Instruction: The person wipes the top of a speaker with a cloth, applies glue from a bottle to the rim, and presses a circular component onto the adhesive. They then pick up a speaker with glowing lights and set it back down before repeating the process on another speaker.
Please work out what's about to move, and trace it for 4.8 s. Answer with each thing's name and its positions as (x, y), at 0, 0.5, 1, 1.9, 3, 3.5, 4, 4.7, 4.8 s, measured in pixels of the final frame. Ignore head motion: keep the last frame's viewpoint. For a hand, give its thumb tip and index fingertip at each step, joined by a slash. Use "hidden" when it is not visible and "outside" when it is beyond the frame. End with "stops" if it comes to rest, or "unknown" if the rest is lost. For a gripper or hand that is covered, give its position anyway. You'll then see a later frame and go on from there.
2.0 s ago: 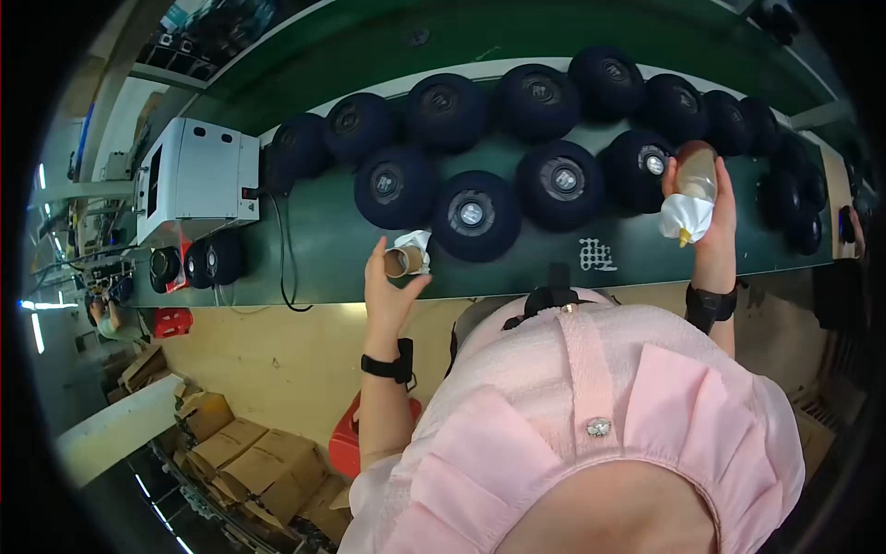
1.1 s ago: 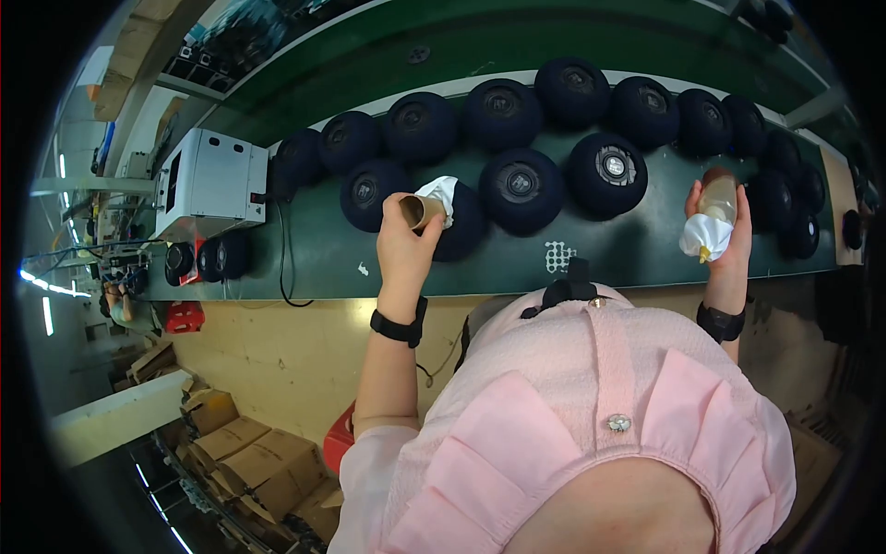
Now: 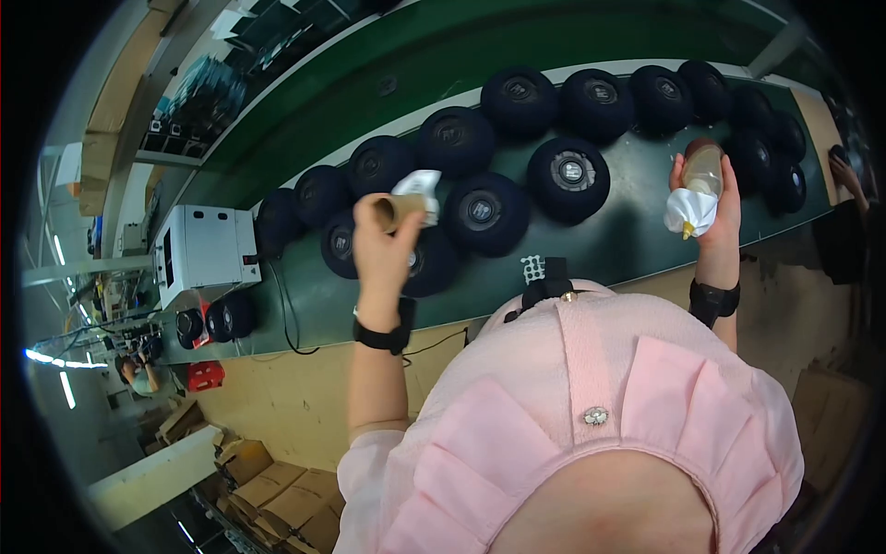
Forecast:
glue bottle with cloth-wrapped nozzle: (699, 184) (724, 203) (739, 210) (762, 219) (771, 257) (779, 243) (754, 203) (731, 193) (731, 193)
cardboard tube with white cloth: (407, 205) (491, 195) (594, 154) (636, 73) (734, 70) (694, 11) (531, 59) (441, 107) (433, 102)
left hand: (411, 214)/(381, 198) (494, 211)/(466, 186) (588, 172)/(565, 143) (626, 88)/(603, 61) (728, 80)/(715, 56) (687, 27)/outside (533, 72)/(499, 57) (453, 121)/(418, 108) (450, 120)/(413, 107)
right hand: (721, 157)/(692, 150) (749, 181)/(724, 172) unknown

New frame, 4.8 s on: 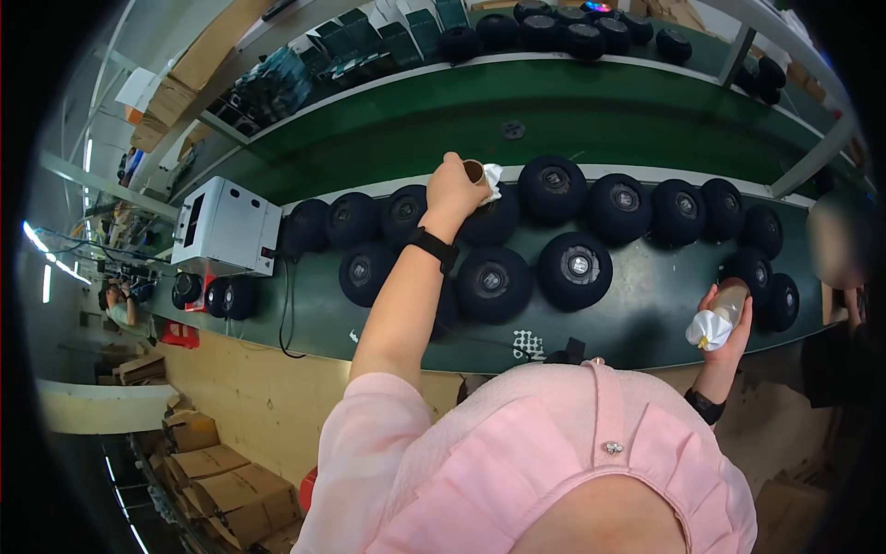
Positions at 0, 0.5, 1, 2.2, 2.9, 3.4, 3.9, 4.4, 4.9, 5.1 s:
glue bottle with cloth-wrapped nozzle: (721, 312) (703, 293) (682, 293) (657, 300) (623, 304) (623, 309) (639, 303) (700, 322) (730, 305) (731, 306)
cardboard tube with white cloth: (480, 177) (411, 172) (383, 185) (332, 201) (291, 209) (289, 280) (299, 281) stops
left hand: (489, 195)/(461, 173) (428, 188)/(394, 172) (396, 198)/(368, 184) (339, 206)/(318, 197) (294, 212)/(281, 205) (293, 282)/(277, 271) (342, 220)/(341, 204) (286, 303)/(283, 304) (417, 315)/(405, 290) (314, 237)/(304, 234)
right hand: (748, 296)/(727, 285) (730, 273)/(707, 262) (708, 268)/(686, 260) (683, 276)/(661, 268) (652, 275)/(629, 267) (656, 285)/(630, 278) (671, 275)/(647, 269) (734, 304)/(712, 293) (754, 285)/(729, 278) (753, 290)/(728, 284)

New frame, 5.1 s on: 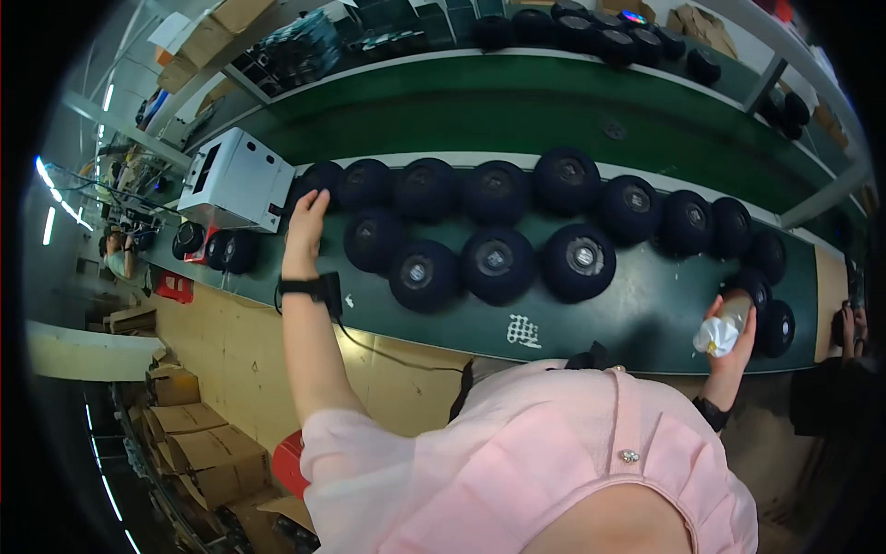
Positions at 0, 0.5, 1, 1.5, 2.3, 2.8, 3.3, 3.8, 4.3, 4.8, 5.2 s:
glue bottle with cloth-wrapped nozzle: (728, 320) (660, 332) (625, 308) (689, 316) (809, 276) (796, 287) (791, 273) (796, 240) (788, 229) (789, 229) (795, 256)
left hand: (326, 194)/(316, 190) (326, 160)/(311, 163) (350, 169)/(342, 157) (335, 162)/(336, 145) (708, 293)/(710, 277) (745, 233)/(749, 222) (739, 234)/(743, 224) (733, 239)/(736, 230) (733, 239)/(735, 230) (732, 238)/(735, 232) (743, 227)/(745, 221)
right hand: (752, 307)/(728, 297) (694, 311)/(673, 305) (659, 280)/(638, 277) (724, 305)/(702, 295) (829, 278)/(817, 261) (814, 288)/(803, 273) (813, 272)/(801, 261) (815, 238)/(810, 236) (801, 218)/(801, 228) (800, 218)/(804, 231) (818, 262)/(808, 252)

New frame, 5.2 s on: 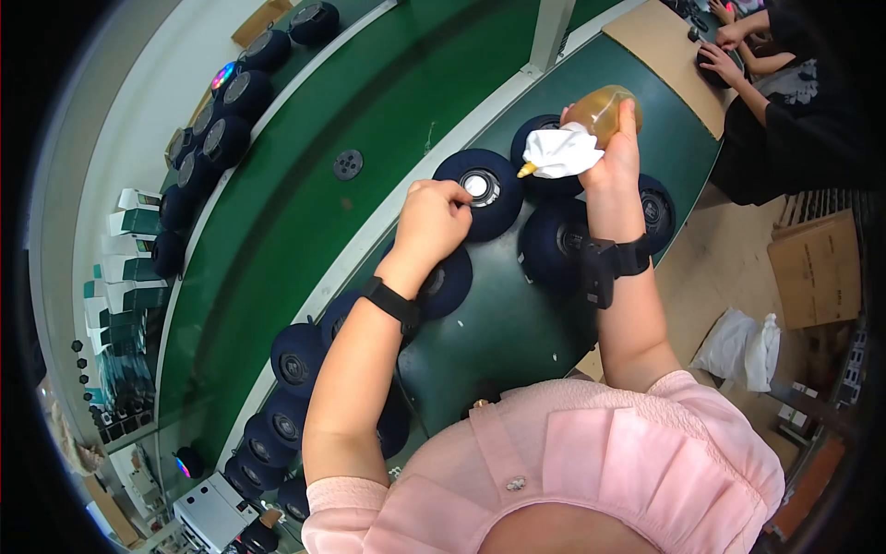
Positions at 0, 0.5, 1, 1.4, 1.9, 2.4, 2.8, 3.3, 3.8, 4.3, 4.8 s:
glue bottle with cloth-wrapped nozzle: (584, 130) (598, 128) (554, 108) (510, 92) (484, 93) (490, 88) (557, 101) (553, 98) (496, 90) (502, 93) (577, 131)
round navy fabric speaker: (478, 194) (479, 194) (473, 195) (477, 191) (473, 192) (474, 191) (479, 196) (470, 199) (469, 200) (470, 199) (468, 236)
left hand: (466, 209)/(463, 195) (467, 172)/(476, 150) (427, 168)/(428, 137) (430, 172)/(421, 149) (432, 172)/(422, 147) (433, 172)/(422, 148) (458, 187)/(441, 168) (431, 164)/(432, 142) (428, 170)/(419, 149) (428, 170)/(421, 150) (405, 263)/(390, 235)
right hand: (629, 99)/(600, 96) (643, 101)/(619, 96) (585, 72)/(578, 75) (510, 53)/(539, 58) (469, 57)/(507, 51) (480, 57)/(517, 45) (598, 73)/(571, 70) (582, 65)/(576, 67) (493, 56)/(523, 56) (502, 60)/(533, 60) (611, 97)/(574, 94)

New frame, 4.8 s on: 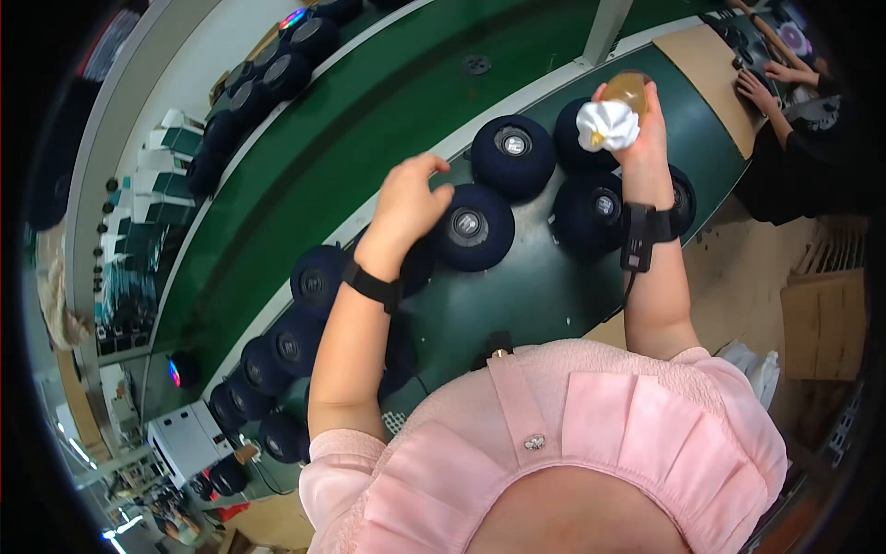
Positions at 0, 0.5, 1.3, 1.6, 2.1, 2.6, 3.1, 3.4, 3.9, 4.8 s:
glue bottle with cloth-wrapped nozzle: (617, 109) (592, 167) (563, 171) (531, 169) (518, 170) (585, 166) (594, 195) (583, 198) (561, 197) (559, 205)
round navy fabric speaker: (471, 227) (490, 253) (495, 278) (498, 277) (503, 268) (509, 269) (523, 301) (524, 306) (525, 301) (527, 293)
left hand: (450, 189)/(441, 163) (474, 248)/(455, 223) (458, 247)/(456, 223) (462, 246)/(455, 226) (462, 243)/(457, 220) (489, 275)/(470, 250) (507, 294)/(509, 272) (507, 289)/(514, 269) (488, 279)/(483, 238) (489, 282)/(479, 245)
right hand: (649, 85)/(619, 79) (625, 130)/(589, 131) (585, 133)/(578, 122) (531, 140)/(547, 124) (504, 160)/(538, 123) (622, 133)/(594, 130) (625, 159)/(601, 159) (613, 164)/(590, 162) (570, 169)/(575, 157) (567, 178)/(576, 158)

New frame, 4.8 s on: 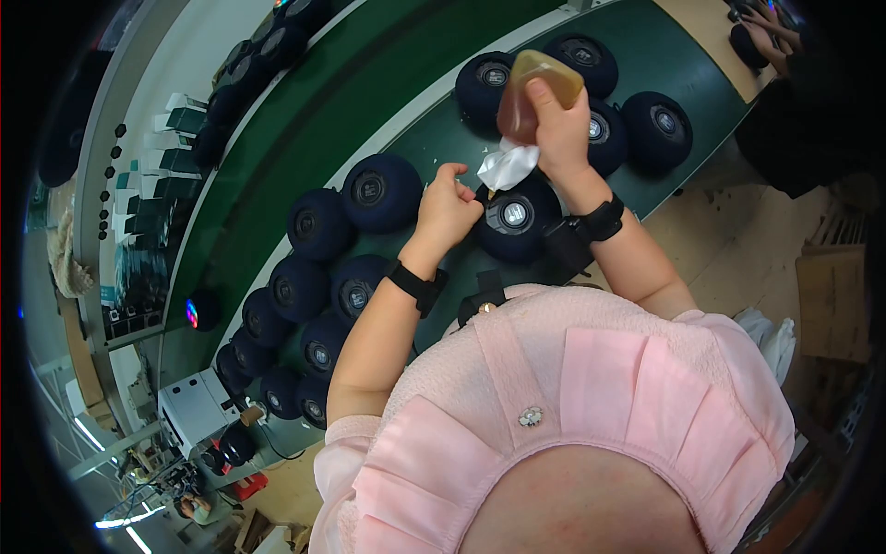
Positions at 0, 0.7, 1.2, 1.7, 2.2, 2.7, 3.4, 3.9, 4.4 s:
glue bottle with cloth-wrapped nozzle: (529, 111) (594, 104) (571, 101) (563, 104) (540, 106) (520, 116) (543, 106) (571, 108) (548, 101)
round navy fabric speaker: (516, 219) (515, 216) (481, 215) (490, 204) (509, 209) (508, 208) (505, 203) (505, 202) (506, 211)
left hand: (474, 205)/(463, 169) (509, 194)/(521, 182) (462, 186)/(466, 177) (454, 180)/(463, 155) (464, 191)/(449, 165) (466, 191)/(451, 169) (466, 195)/(453, 177) (488, 179)/(500, 161) (462, 184)/(453, 160)
right hand: (531, 81)/(542, 68) (630, 69)/(598, 68) (604, 67)/(581, 67) (592, 66)/(564, 70) (560, 68)/(548, 68) (521, 82)/(527, 79) (567, 73)/(548, 75) (603, 76)/(573, 78) (569, 66)/(561, 65)

